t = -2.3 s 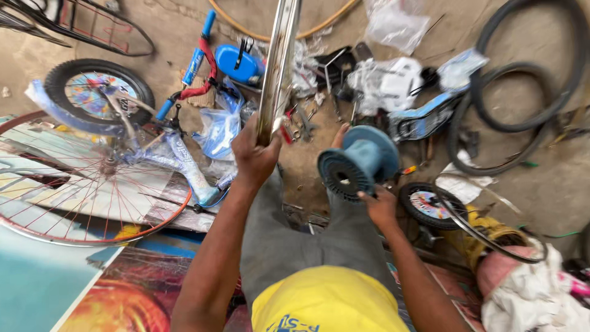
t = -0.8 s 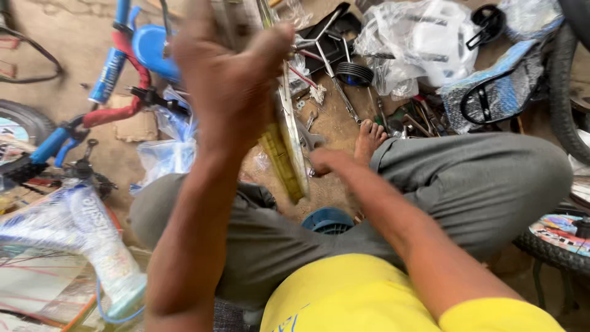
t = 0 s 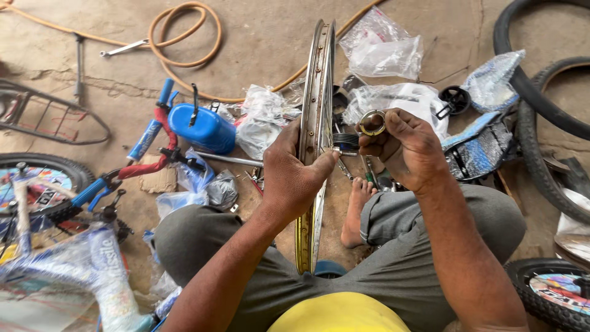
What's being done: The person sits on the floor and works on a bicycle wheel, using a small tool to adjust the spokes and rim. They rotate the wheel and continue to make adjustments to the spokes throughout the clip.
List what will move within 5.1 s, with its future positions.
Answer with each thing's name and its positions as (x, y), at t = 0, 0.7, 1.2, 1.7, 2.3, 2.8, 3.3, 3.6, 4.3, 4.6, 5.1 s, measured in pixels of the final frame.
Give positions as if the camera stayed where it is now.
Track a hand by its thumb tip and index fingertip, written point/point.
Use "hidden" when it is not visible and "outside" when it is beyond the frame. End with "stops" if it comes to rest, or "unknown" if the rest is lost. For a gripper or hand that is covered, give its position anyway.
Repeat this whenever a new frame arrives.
silver spoked bicycle wheel without tire: (316, 148) (302, 166) (320, 166) (325, 166) (321, 161) (310, 148) (309, 145) (301, 144) (305, 144) (311, 145) (317, 144)
small round metal spoke wrench: (372, 123) (354, 159) (370, 147) hidden hidden hidden hidden hidden hidden hidden hidden
left hand: (331, 154)/(316, 130) (313, 193)/(284, 155) (344, 213)/(301, 161) (353, 222)/(315, 178) (350, 200)/(298, 150) (334, 193)/(285, 139) (331, 182)/(292, 135) (327, 190)/(283, 142) (343, 195)/(295, 140) (353, 201)/(302, 142) (352, 198)/(307, 145)
right hand: (394, 116)/(379, 120) (343, 173)/(352, 157) (371, 159)/(371, 141) (335, 176)/(333, 162) (327, 170)/(315, 156) (297, 188)/(293, 151) (301, 167)/(299, 137) (296, 178)/(293, 147) (301, 170)/(309, 165) (333, 172)/(321, 161) (328, 183)/(314, 161)

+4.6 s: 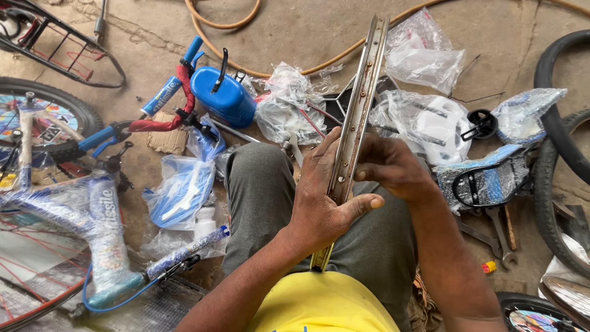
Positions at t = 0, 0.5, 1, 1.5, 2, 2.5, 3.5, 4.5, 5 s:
left hand: (381, 209)/(343, 138) (379, 206)/(346, 142) (378, 197)/(351, 139) (353, 213)/(334, 168) (373, 197)/(339, 137) (378, 204)/(338, 139) (377, 206)/(340, 144) (368, 188)/(336, 134) (352, 214)/(335, 181)
right hand: (360, 173)/(350, 160) (349, 183)/(340, 157) (350, 169)/(349, 155) (349, 169)/(349, 158) (357, 161)/(341, 141) (338, 166)/(347, 162) (354, 170)/(346, 148) (334, 159)/(343, 157) (344, 170)/(349, 160)

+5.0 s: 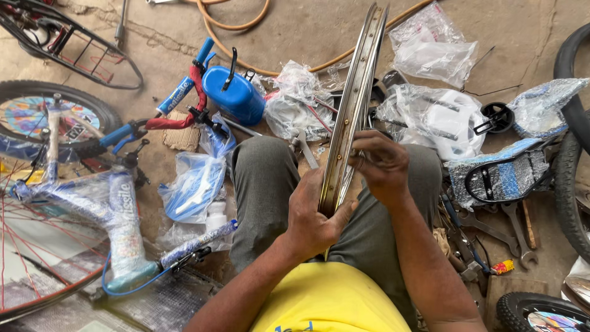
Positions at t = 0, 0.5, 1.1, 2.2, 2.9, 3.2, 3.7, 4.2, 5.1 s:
left hand: (354, 202)/(336, 169) (360, 181)/(329, 136) (361, 178)/(332, 129) (372, 187)/(339, 130) (371, 185)/(337, 128) (369, 177)/(339, 126) (353, 195)/(327, 150) (362, 179)/(329, 125) (365, 183)/(331, 126)
right hand: (347, 160)/(351, 149) (351, 153)/(338, 137) (344, 180)/(340, 163) (333, 162)/(345, 160) (345, 178)/(342, 142) (339, 158)/(341, 143) (354, 161)/(353, 153) (347, 151)/(334, 136) (335, 160)/(343, 146)

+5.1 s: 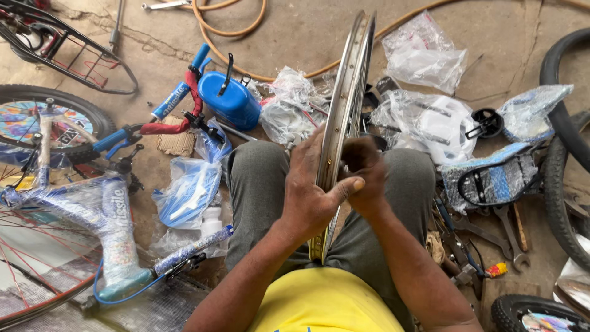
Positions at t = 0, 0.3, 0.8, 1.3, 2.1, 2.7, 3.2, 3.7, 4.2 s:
silver spoked bicycle wheel without tire: (343, 136) (342, 137) (344, 139) (344, 137) (347, 146) (344, 147) (337, 148) (344, 146) (347, 146)
left hand: (362, 187)/(329, 131) (365, 189)/(328, 131) (369, 190)/(334, 133) (363, 184)/(331, 131) (361, 183)/(335, 135) (352, 169)/(332, 144) (345, 185)/(320, 151) (356, 173)/(330, 125) (358, 176)/(330, 132)
right hand: (332, 165)/(339, 151) (335, 180)/(325, 158) (340, 172)/(343, 150) (349, 182)/(342, 161) (341, 175)/(335, 154) (348, 157)/(347, 147) (335, 165)/(332, 154) (341, 155)/(334, 140) (336, 162)/(337, 133)

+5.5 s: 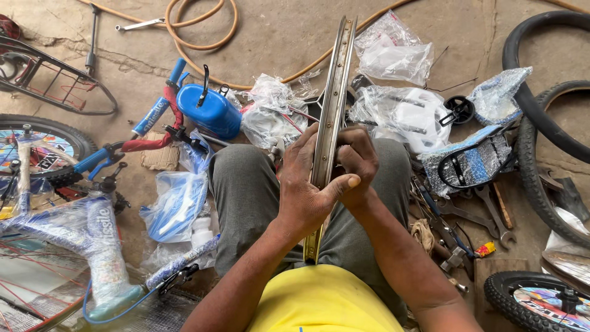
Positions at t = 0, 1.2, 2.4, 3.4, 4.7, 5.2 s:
left hand: (359, 182)/(323, 132) (341, 160)/(316, 128) (350, 191)/(316, 137) (338, 160)/(306, 115) (359, 171)/(320, 121) (363, 172)/(326, 121)
right hand: (325, 163)/(331, 158) (309, 154)/(318, 152) (332, 150)/(329, 139) (327, 151)/(323, 132) (320, 154)/(318, 134) (350, 164)/(345, 148)

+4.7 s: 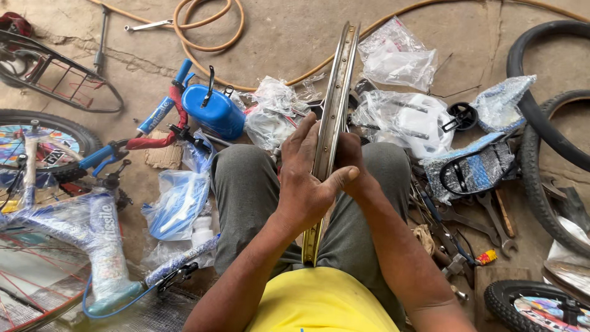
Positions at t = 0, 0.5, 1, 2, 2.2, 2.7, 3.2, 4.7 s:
left hand: (355, 175)/(317, 124) (359, 176)/(323, 124) (354, 175)/(316, 123) (350, 178)/(322, 130) (350, 159)/(329, 120) (333, 146)/(313, 131) (347, 175)/(323, 139) (346, 177)/(317, 143)
right hand: (318, 157)/(316, 137) (347, 167)/(342, 152) (319, 153)/(320, 136) (338, 180)/(320, 143) (323, 165)/(314, 157) (305, 166)/(302, 158) (318, 175)/(315, 149) (308, 171)/(306, 149)

